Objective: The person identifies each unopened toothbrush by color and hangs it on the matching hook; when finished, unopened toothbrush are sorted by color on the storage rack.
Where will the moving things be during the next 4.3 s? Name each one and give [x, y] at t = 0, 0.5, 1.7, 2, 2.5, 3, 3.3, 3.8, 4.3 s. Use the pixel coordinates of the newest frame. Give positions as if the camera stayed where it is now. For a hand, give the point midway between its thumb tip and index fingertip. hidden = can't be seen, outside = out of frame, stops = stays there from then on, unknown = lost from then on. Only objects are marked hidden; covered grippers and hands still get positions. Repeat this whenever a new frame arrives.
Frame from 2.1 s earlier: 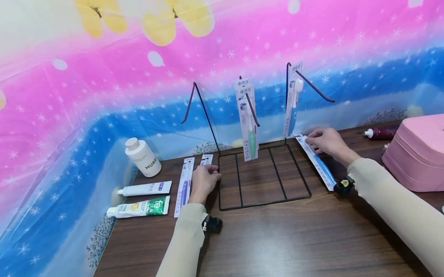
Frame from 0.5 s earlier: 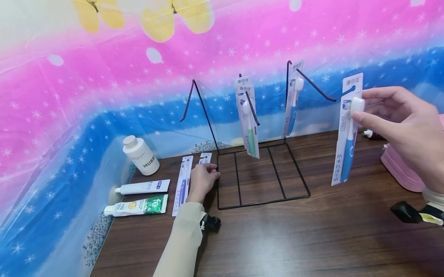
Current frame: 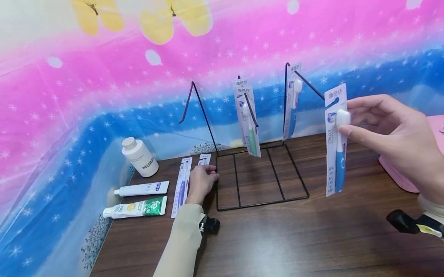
blue toothbrush in package: [336, 140] [327, 140] [301, 112] [297, 109] stops
right hand: [336, 120] [323, 120] [299, 97] [296, 96] [296, 95] [307, 106] [308, 119] [302, 143] [295, 157]

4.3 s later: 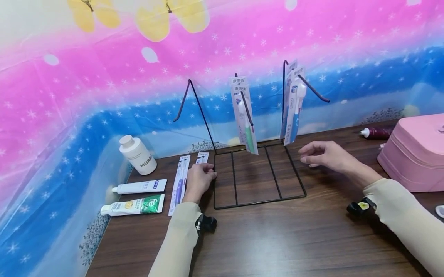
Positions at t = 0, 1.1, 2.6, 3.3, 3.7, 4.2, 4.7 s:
purple toothbrush in package: [202, 160] [202, 160] [197, 178] [199, 177] [196, 166] [197, 157] [202, 146]
right hand: [293, 156] [285, 168] stops

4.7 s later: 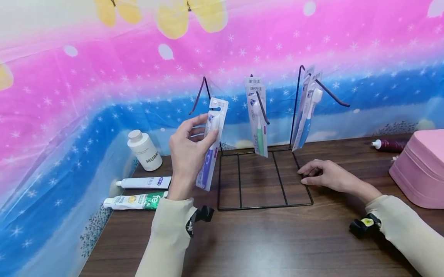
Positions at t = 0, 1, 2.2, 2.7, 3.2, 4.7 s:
purple toothbrush in package: [212, 145] [208, 134] [206, 131] [207, 124] [206, 118] [208, 116]
left hand: [209, 123] [201, 118] [195, 115] [197, 110] [198, 107] [185, 148]

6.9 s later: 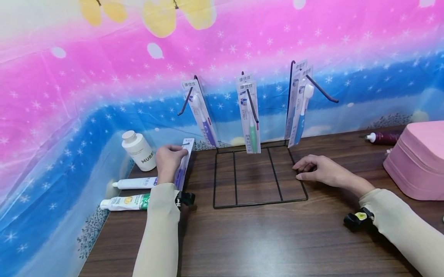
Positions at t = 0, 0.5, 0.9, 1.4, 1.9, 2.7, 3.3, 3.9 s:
purple toothbrush in package: [182, 167] [181, 160] [193, 158] [200, 149] [202, 143] [196, 136] [200, 128] [206, 125]
left hand: [183, 151] [175, 136] [185, 132] [193, 123] [189, 118] [184, 114] [187, 111] [188, 110]

